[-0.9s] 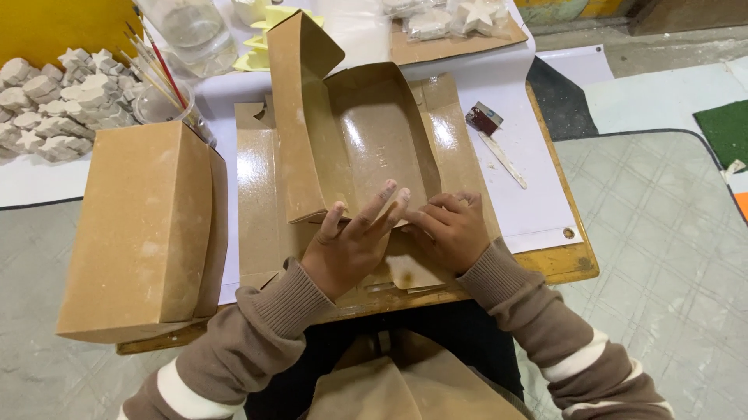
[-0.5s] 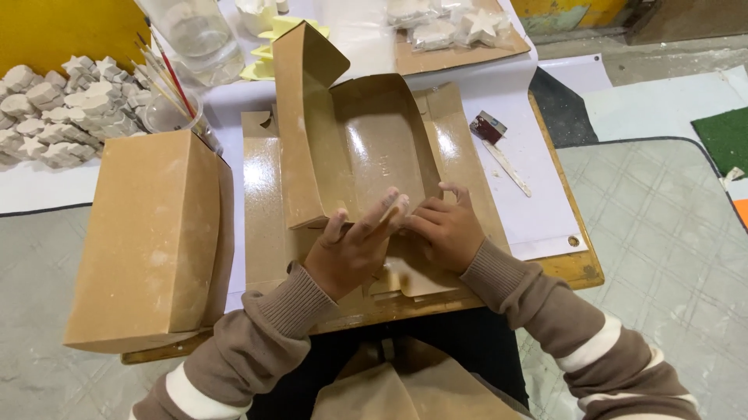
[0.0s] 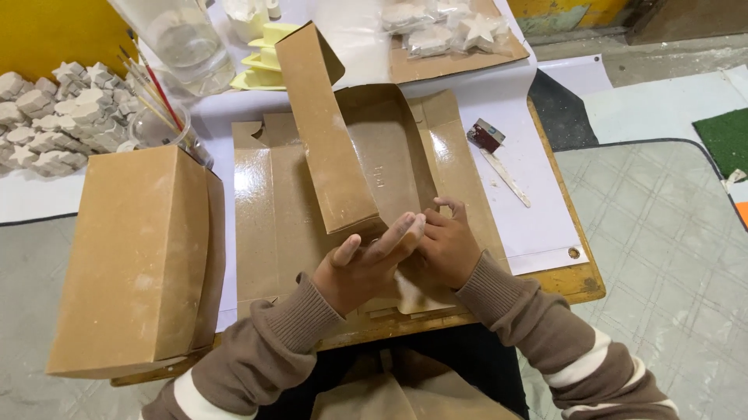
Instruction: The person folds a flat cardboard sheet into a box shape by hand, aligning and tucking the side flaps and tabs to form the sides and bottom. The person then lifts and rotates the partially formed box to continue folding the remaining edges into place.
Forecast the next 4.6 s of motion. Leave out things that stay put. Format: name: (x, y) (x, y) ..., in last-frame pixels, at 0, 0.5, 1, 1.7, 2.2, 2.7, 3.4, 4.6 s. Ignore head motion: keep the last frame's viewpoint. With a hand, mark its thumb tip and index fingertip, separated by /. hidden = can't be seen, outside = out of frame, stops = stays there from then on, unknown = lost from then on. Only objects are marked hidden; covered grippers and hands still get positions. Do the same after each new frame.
open brown cardboard box: (356, 157) (357, 160) (354, 161) (400, 231) (374, 222) (389, 201) (381, 184) (364, 191)
left hand: (389, 236)/(412, 223) (375, 248)/(392, 235) (367, 241)/(385, 222) (289, 263)/(276, 255) (271, 239)/(254, 205) (270, 195)/(278, 150) (293, 176)/(293, 153) (256, 181)/(260, 155)
right hand: (397, 237)/(400, 237) (402, 238)/(404, 241) (404, 240)/(401, 245) (482, 175)/(500, 149) (476, 184)/(465, 160) (517, 148)/(495, 122) (485, 143)/(468, 123) (520, 111)/(500, 81)

